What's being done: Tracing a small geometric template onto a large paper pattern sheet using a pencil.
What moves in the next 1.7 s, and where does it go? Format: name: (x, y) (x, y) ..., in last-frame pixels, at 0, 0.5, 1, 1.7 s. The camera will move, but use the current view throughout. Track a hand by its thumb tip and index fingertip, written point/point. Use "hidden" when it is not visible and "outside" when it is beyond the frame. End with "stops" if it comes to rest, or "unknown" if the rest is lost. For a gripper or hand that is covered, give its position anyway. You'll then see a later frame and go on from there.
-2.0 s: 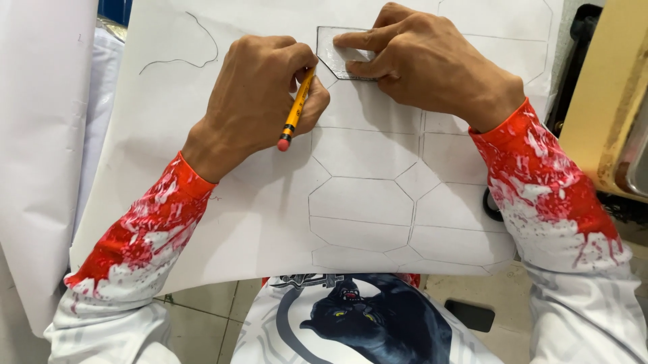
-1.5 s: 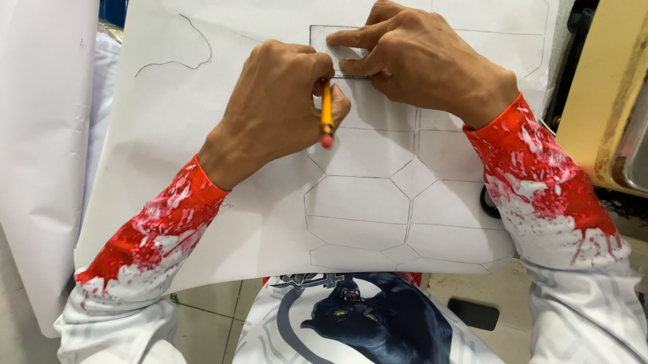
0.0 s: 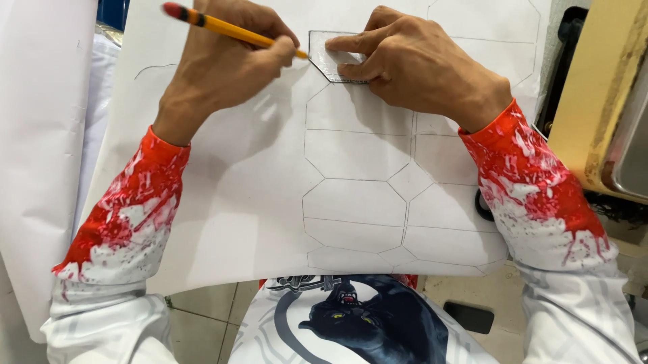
yellow pencil with red eraser: (238, 33) (232, 32) (227, 31) (204, 2)
clear plastic geometric template: (350, 57) (387, 30) (396, 24) (408, 16)
large white paper pattern sheet: (299, 142) (296, 148) (288, 156) (292, 123)
right hand: (353, 74)/(345, 80) (409, 12)/(407, 33) unknown

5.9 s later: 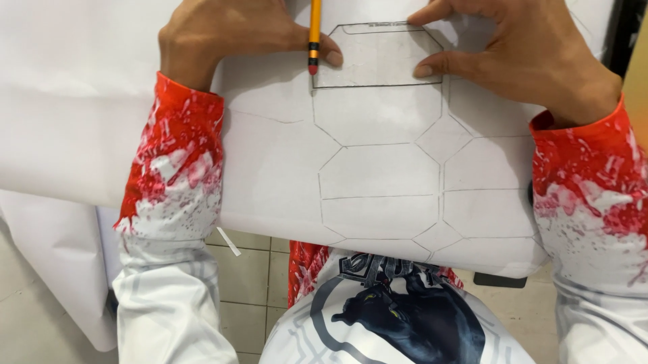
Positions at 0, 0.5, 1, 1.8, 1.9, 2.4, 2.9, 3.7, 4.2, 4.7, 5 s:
yellow pencil with red eraser: hidden hidden (318, 23) (316, 25) (316, 26) (317, 25) (316, 22) (314, 22) (318, 20) (351, 38) (384, 44)
clear plastic geometric template: (377, 56) (379, 55) (380, 56) (381, 57) (381, 57) (381, 57) (381, 56) (381, 56) (381, 55) (384, 54) (391, 53)
right hand: (419, 69)/(421, 20) (417, 68)/(421, 19) (418, 70)/(422, 25) (418, 69)/(420, 23) (418, 70)/(422, 24) (420, 70)/(419, 22) (419, 69)/(411, 33) (419, 70)/(409, 34) (420, 70)/(407, 36) stops

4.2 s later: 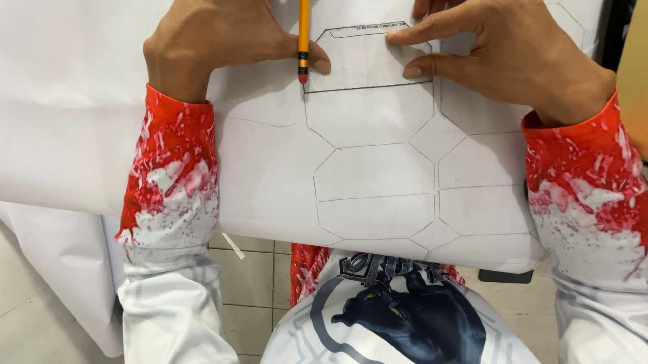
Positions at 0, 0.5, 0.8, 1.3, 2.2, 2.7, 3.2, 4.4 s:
yellow pencil with red eraser: (305, 26) (335, 44) (368, 49) (377, 48) (378, 47) outside outside (515, 43)
clear plastic geometric template: (368, 58) (370, 57) (376, 57) (370, 54) (352, 61) (357, 63) stops
left hand: (333, 64)/(288, 8) (346, 68)/outside (367, 74)/(406, 1) (348, 86)/(376, 57) (396, 120)/(381, 80) (410, 126)/(401, 67) (417, 132)/(400, 66) (421, 128)/(401, 65)
right hand: (407, 71)/(392, 38) (408, 68)/(390, 38) (406, 64)/(388, 41) (399, 67)/(381, 42) (375, 39)/(389, 30) (422, 19)/outside outside (457, 20)/(450, 22)

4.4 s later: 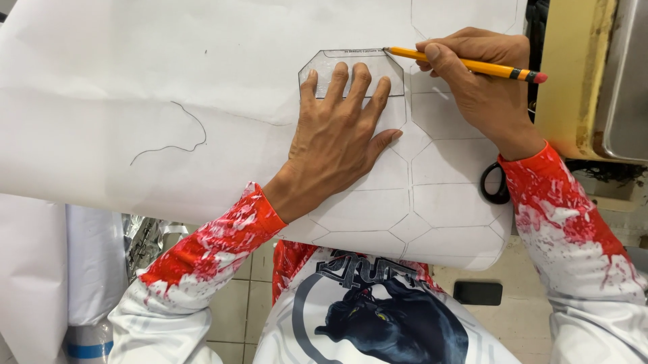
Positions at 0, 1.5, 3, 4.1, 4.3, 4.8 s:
yellow pencil with red eraser: (466, 64) (484, 91) (467, 115) (407, 18) (409, 19) (466, 21)
right hand: (424, 45)/(419, 48) (444, 66)/(436, 71) (438, 84)/(428, 85) (350, 25)/(351, 25) (351, 26)/(353, 27) (399, 25)/(405, 24)

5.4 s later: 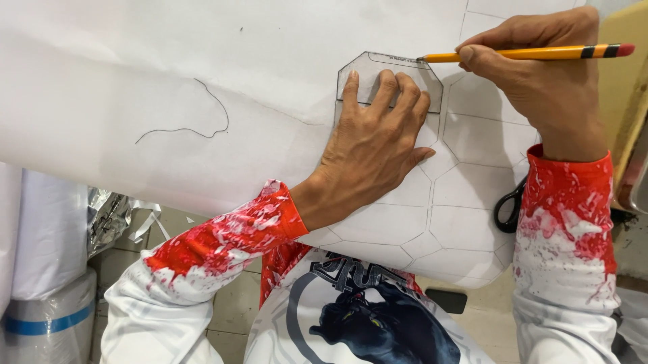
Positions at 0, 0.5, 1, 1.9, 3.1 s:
yellow pencil with red eraser: (524, 55) (473, 18) (430, 4) (422, 1) (405, 9)
right hand: (457, 42)/(461, 42) (405, 27)/(408, 28) (401, 14)/(406, 17) outside/(426, 9) outside/(407, 10)

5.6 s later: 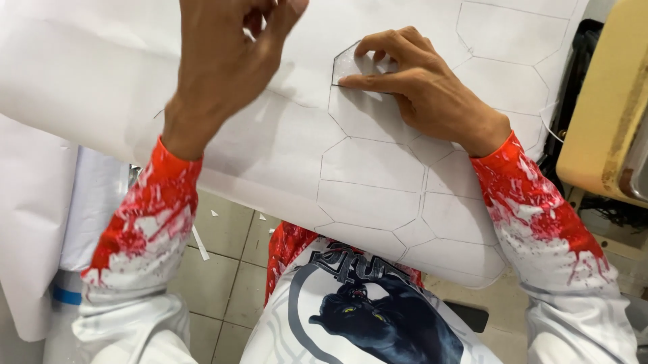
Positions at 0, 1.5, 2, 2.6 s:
left hand: (306, 3)/(291, 29) (329, 89)/(326, 82) (328, 92)/(325, 89) (329, 84)/(327, 83)

